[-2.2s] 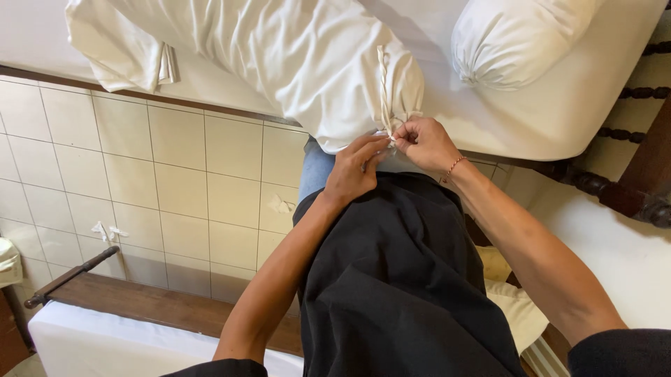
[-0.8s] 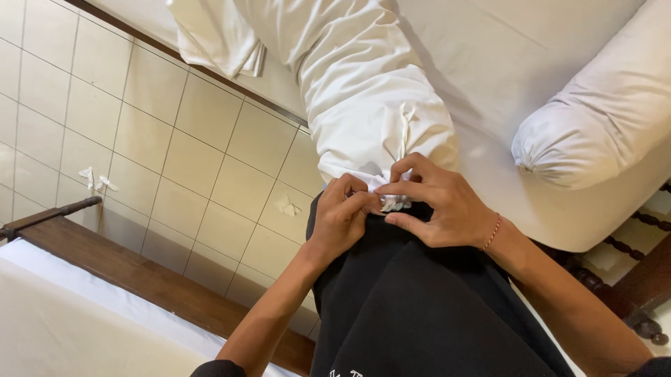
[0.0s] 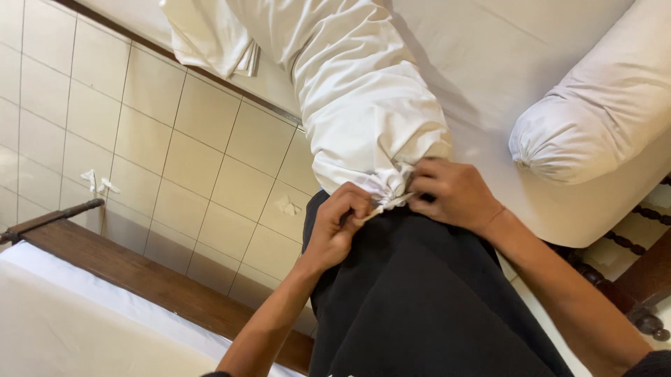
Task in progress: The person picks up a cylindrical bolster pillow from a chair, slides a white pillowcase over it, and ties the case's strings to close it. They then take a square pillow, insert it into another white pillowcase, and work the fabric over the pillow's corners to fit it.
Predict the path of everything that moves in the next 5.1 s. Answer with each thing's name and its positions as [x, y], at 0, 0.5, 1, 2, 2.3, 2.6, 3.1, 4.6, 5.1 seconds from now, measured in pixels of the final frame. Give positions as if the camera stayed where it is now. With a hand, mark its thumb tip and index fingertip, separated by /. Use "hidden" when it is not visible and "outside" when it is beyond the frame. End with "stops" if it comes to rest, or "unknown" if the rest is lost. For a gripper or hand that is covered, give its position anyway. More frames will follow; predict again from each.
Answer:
white bolster with drawstring case: [346, 63] [346, 65] [348, 66] [343, 53] [331, 62] [335, 64] outside outside outside
cream square pillow: [493, 366] [493, 366] [493, 366] [493, 366] [493, 366] [493, 366] [493, 366] [481, 191] [375, 23]
white pillowcase: [208, 34] [208, 34] [208, 34] [208, 34] [208, 34] [208, 34] [208, 34] [208, 34] outside
left hand: [361, 218]/[361, 219] [360, 215]/[359, 217] [368, 219]/[364, 222] [311, 144]/[321, 147] [273, 95]/[301, 123] outside [373, 89]/[386, 56] [240, 102]/[247, 103] outside
right hand: [410, 202]/[412, 196] [384, 220]/[376, 207] [388, 214]/[378, 199] [392, 207]/[400, 146] [411, 150]/[426, 128] [355, 171]/[378, 173] [375, 149]/[388, 138] [444, 190]/[484, 184] [321, 7]/[344, 0]

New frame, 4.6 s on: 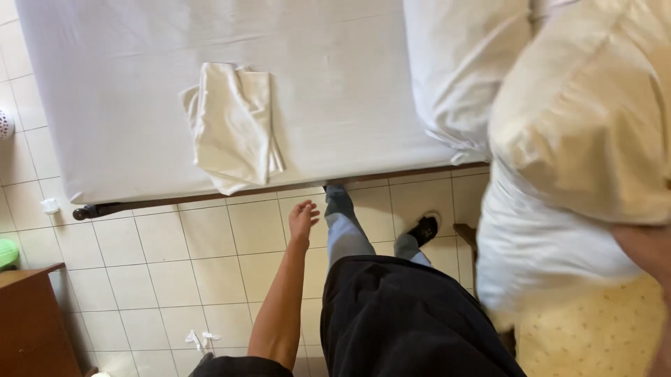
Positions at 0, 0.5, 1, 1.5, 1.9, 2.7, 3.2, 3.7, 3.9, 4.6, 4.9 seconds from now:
cream square pillow: [587, 168] [365, 78] [377, 97] stops
white pillowcase: [235, 126] [220, 132] [224, 103] [277, 122] [328, 151] [381, 187] [350, 202] [332, 175] [321, 173] [242, 135] [218, 138]
left hand: [309, 205]/[312, 201] [212, 167]/[193, 164] [257, 146]/[254, 139] [279, 142]/[285, 144] [331, 161]/[328, 158] [175, 231]/[198, 224] [129, 258]/[159, 263] [353, 187]/[353, 203] [320, 178]/[329, 187] [225, 166]/[239, 150] [191, 126]/[200, 111]
right hand: [558, 194]/[591, 166] [330, 102]/[343, 85] [259, 124]/[266, 128] [331, 138]/[326, 140] [372, 168]/[367, 167] [532, 200]/[517, 176] [497, 195]/[482, 194] [358, 228]/[362, 221] [345, 221]/[344, 217] [310, 184]/[302, 168] [256, 191]/[255, 149]

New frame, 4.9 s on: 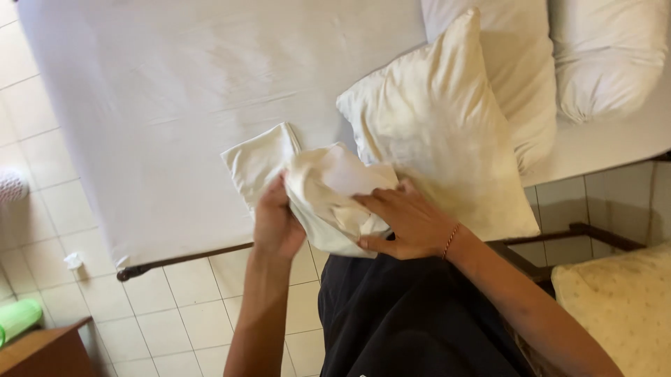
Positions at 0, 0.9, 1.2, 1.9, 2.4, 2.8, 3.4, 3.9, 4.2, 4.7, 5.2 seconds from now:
cream square pillow: [440, 136] [440, 136] [440, 136] [440, 136] [440, 136] [440, 136] [440, 136] [440, 108] [434, 101] [409, 92] [417, 83]
white pillowcase: [335, 199] [356, 149] [348, 100] outside outside outside outside outside [370, 3] [362, 13] [367, 12]
left hand: [291, 183]/[302, 168] [300, 178]/[301, 118] [212, 122]/[218, 116] outside [315, 39]/[315, 19] [328, 50]/[330, 32] [343, 55]/[335, 45] [339, 58]/[333, 48] [351, 92]/[349, 80] [350, 113]/[350, 97] [347, 97]/[351, 83]
right hand: [362, 247]/[354, 201] [403, 95]/[407, 89] [435, 29]/[440, 20] outside outside [476, 58]/[471, 42] [373, 50]/[362, 42] [360, 64]/[359, 62] [356, 56]/[359, 54] [392, 13]/[389, 5] [440, 14]/[442, 0]

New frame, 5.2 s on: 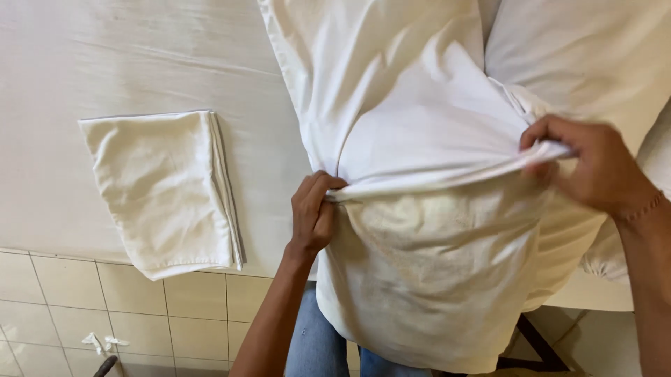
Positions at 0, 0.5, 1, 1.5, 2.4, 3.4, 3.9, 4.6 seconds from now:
cream square pillow: [430, 230] [433, 247] [436, 229] [410, 215] [396, 224] [412, 241] [384, 213] [379, 216]
white pillowcase: [398, 94] [406, 112] [409, 101] [398, 90] [389, 95] [399, 114] [387, 101] [379, 124]
left hand: [324, 204]/[337, 187] [356, 246]/[357, 235] [350, 214]/[347, 221] [400, 238]/[413, 221] [482, 255]/[481, 223] [339, 215]/[329, 217] [329, 200]/[339, 173] [323, 270]/[326, 261]
right hand: [510, 175]/[521, 151] [540, 220]/[547, 198] [560, 139]/[581, 144] [547, 173]/[551, 177] [483, 217]/[492, 217] [457, 225]/[474, 216] [462, 210]/[479, 164] [454, 173]/[456, 190]

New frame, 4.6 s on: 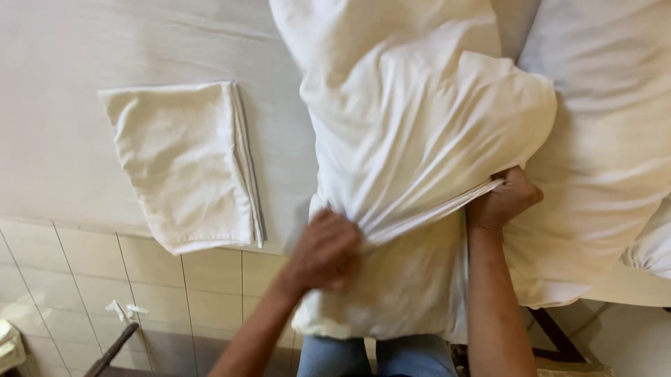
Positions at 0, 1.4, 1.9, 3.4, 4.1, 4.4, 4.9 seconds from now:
cream square pillow: [404, 199] [410, 173] [400, 174] [376, 153] [390, 160] [375, 148] [369, 144]
white pillowcase: [409, 99] [424, 94] [417, 88] outside outside outside [372, 14]
left hand: [346, 254]/[350, 245] [339, 233]/[353, 172] [337, 168]/[331, 196] [253, 159]/[242, 143] [268, 98]/[267, 87] [242, 87]/[238, 72] [258, 121]/[249, 105]
right hand: [488, 154]/[490, 172] [454, 231]/[476, 183] [464, 161]/[474, 182] [281, 256]/[275, 222] [474, 32]/[473, 32] [455, 46]/[460, 26] [461, 73]/[462, 65]

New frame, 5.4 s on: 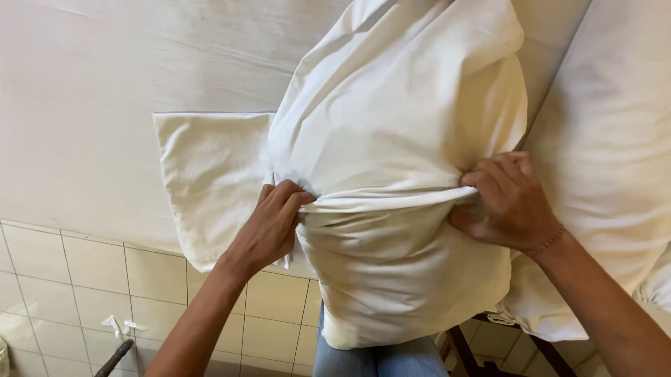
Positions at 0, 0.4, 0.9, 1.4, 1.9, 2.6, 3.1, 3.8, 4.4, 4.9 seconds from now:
cream square pillow: [398, 194] [400, 197] [398, 197] [387, 196] [396, 190] [394, 195] [398, 202] [390, 186] [409, 174] [418, 195]
white pillowcase: [404, 105] [407, 107] [399, 111] [381, 106] [385, 116] [385, 128] [387, 131] [390, 124] [403, 129] [423, 138]
left hand: [296, 216]/[311, 196] [339, 207]/[341, 205] [302, 199]/[290, 186] [316, 211]/[319, 199] [308, 236]/[297, 223] [340, 249]/[320, 230] [467, 190]/[486, 163] [473, 261]/[478, 249] [477, 263]/[493, 256] [294, 212]/[297, 204]
right hand: [454, 209]/[468, 182] [491, 168]/[502, 187] [346, 238]/[368, 186] [369, 137]/[434, 113] [440, 208]/[445, 164] [427, 178]/[441, 171] [493, 187]/[488, 164] [424, 227]/[405, 213] [455, 200]/[465, 205] [492, 222]/[510, 218]

